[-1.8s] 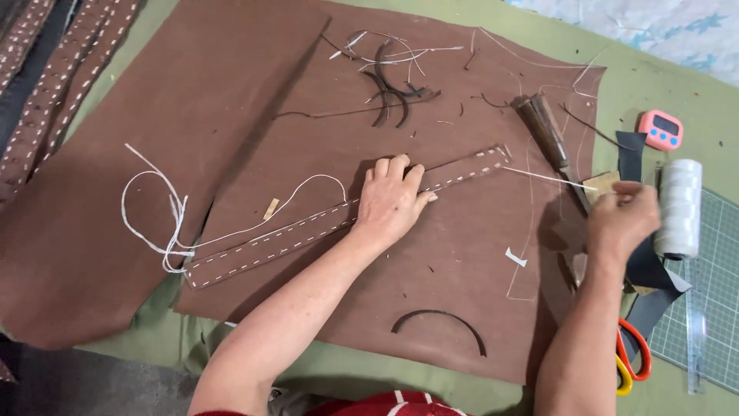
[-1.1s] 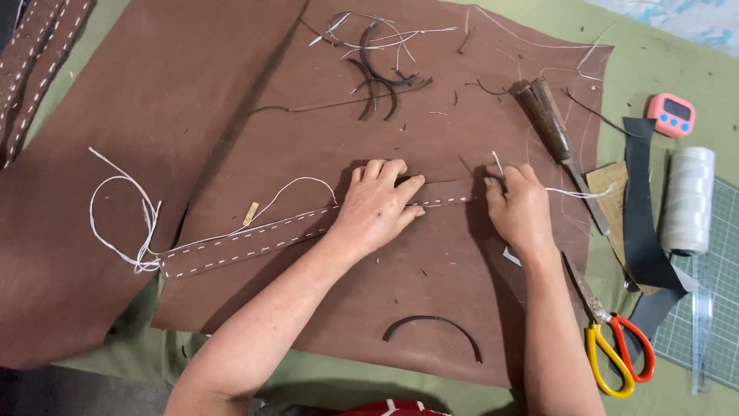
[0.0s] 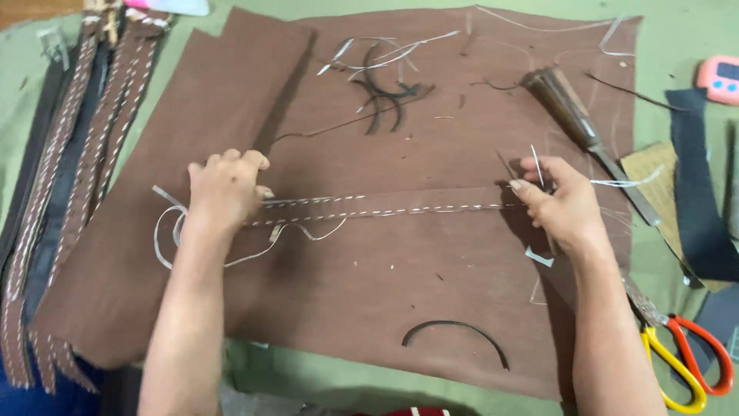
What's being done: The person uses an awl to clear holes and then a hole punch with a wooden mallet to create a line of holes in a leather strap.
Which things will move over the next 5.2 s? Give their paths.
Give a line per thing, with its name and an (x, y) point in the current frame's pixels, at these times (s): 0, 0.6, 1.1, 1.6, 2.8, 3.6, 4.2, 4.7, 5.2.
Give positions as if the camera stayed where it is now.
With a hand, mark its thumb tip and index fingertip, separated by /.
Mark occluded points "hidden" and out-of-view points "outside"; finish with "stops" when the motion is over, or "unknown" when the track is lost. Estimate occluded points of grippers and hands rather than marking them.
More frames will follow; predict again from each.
brown leather strap with white stitching: (381, 205) (372, 205) (359, 206) (362, 209) (365, 206) (356, 209) stops
awl with pale wooden handle: (544, 192) (506, 208) (483, 194) (603, 159) (574, 160) (541, 170) (527, 158) (539, 168) (530, 158)
chisel with thick wooden handle: (587, 135) (587, 135) (587, 135) (587, 135) (587, 135) (575, 125) (456, 283) (427, 317) (439, 309)
left hand: (264, 193)/(261, 167) (505, 240)/(480, 241) (473, 198)/(477, 216) (506, 259)/(503, 208) (512, 224)/(507, 191) (556, 186)/(552, 164) (542, 177)/(540, 160) (549, 183)/(543, 163) (546, 177)/(539, 163)
right hand: (516, 183)/(521, 167) (534, 163)/(501, 168) (517, 180)/(498, 162) (585, 151)/(571, 160) (539, 158)/(547, 161) (560, 136)/(589, 108) (654, 86)/(606, 112) (459, 313)/(422, 300) (497, 311)/(475, 275)

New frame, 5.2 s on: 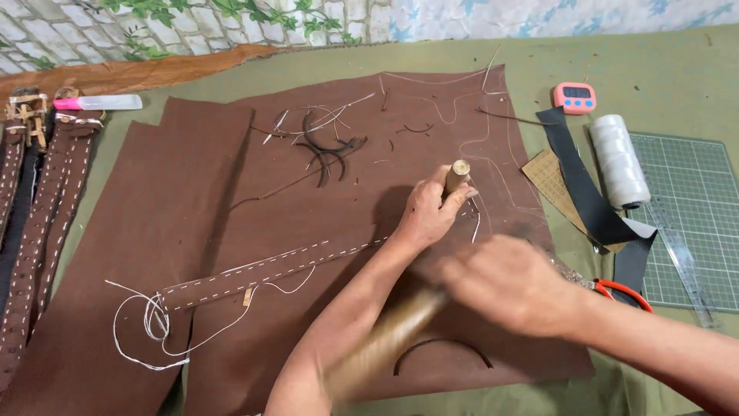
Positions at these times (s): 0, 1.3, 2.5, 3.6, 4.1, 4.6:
awl with pale wooden handle: (456, 177) (456, 179) (489, 179) (477, 192) (483, 196) (485, 188)
chisel with thick wooden handle: (418, 307) (507, 144) (486, 152) stops
left hand: (471, 189)/(464, 179) (466, 188)/(464, 179) (455, 249)/(436, 208) (458, 247)/(442, 206) stops
right hand: (462, 295)/(439, 274) (579, 189)/(553, 162) (496, 155)/(514, 166) (458, 197)/(464, 186) (457, 207)/(462, 197) (459, 198)/(474, 179)

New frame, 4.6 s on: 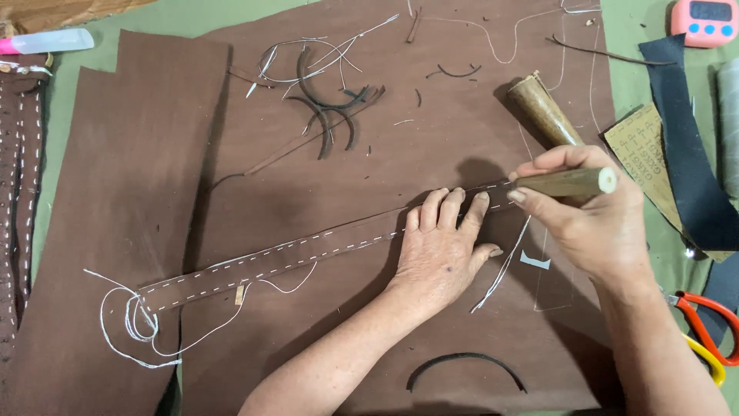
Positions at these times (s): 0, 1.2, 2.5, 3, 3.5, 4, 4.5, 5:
awl with pale wooden handle: (552, 184) (566, 172) (568, 180) (567, 169) (573, 164) (553, 188) (559, 172) (547, 218)
right hand: (511, 194)/(537, 168) (531, 180)/(540, 164) (522, 185)/(527, 172) (539, 166)/(538, 165) (551, 167)/(557, 152) (512, 191)/(522, 176) (558, 157)/(567, 156) (503, 224)/(517, 230)

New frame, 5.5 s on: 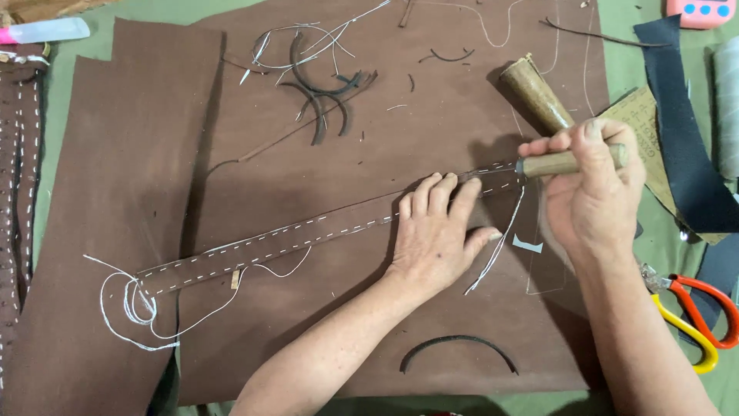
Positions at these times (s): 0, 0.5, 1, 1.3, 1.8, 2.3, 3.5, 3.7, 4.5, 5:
awl with pale wooden handle: (551, 163) (557, 179) (543, 208) (540, 224) (531, 222) (514, 231) (519, 230) (521, 233) (514, 229) (524, 228)
left hand: (497, 231)/(473, 181) (484, 223)/(468, 183) (467, 200)/(453, 185) (467, 196)/(455, 177) (462, 184)/(458, 185) (460, 188)/(457, 181) (458, 188)/(458, 180) (458, 189)/(456, 183) stops
right hand: (582, 126)/(588, 133) (532, 179)/(530, 167) (549, 233)/(533, 213) (530, 244)/(519, 224) (525, 243)/(521, 203) (510, 243)/(510, 211) (506, 243)/(512, 210) (506, 243)/(512, 213) (516, 248)/(518, 213) (533, 232)/(515, 219)

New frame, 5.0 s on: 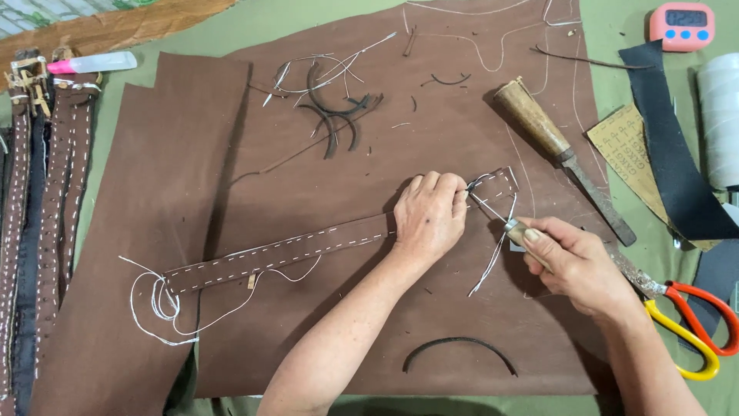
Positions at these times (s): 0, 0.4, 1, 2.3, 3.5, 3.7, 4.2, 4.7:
awl with pale wooden handle: (520, 233) (521, 230) (526, 234) (551, 212) (470, 202) (513, 172) (549, 160) (541, 164)
left hand: (457, 195)/(457, 195) (457, 193)/(460, 193) (460, 190)/(461, 193) (457, 193)/(459, 184) (434, 200)/(431, 189) stops
right hand: (527, 236)/(511, 225) (512, 245)/(519, 226) (530, 232)/(516, 242) (550, 216)/(553, 205) (469, 201)/(470, 180) (536, 149)/(528, 151) (583, 131)/(576, 154) (567, 135)/(560, 157)

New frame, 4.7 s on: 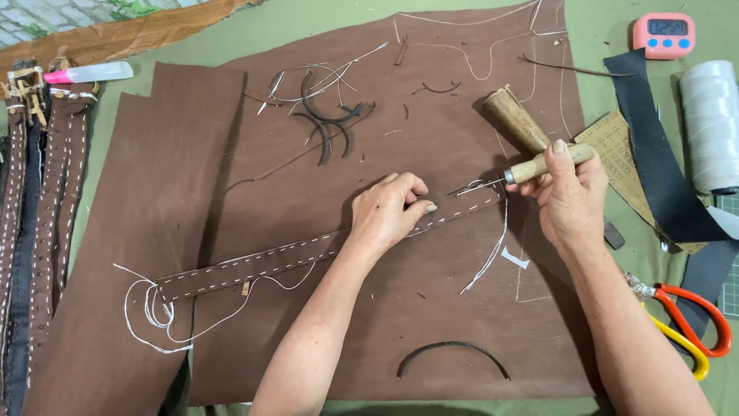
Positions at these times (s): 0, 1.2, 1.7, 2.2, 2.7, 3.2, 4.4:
awl with pale wooden handle: (530, 169) (520, 168) (475, 202) (462, 180) (474, 173) (476, 183) (480, 198)
chisel with thick wooden handle: (536, 140) (536, 140) (536, 140) (548, 158) (727, 154) (511, 192) (578, 171)
left hand: (430, 206)/(422, 197) (432, 204)/(424, 195) (469, 212)/(479, 160) (486, 196)/(472, 169) (491, 190)/(476, 178) (494, 196)/(480, 166) (487, 212)/(477, 188)
right hand: (555, 141)/(549, 162) (532, 149)/(547, 155) (457, 201)/(474, 185) (542, 170)/(561, 148) (684, 177)/outside (535, 221)/(535, 160) (455, 234)/(478, 176)

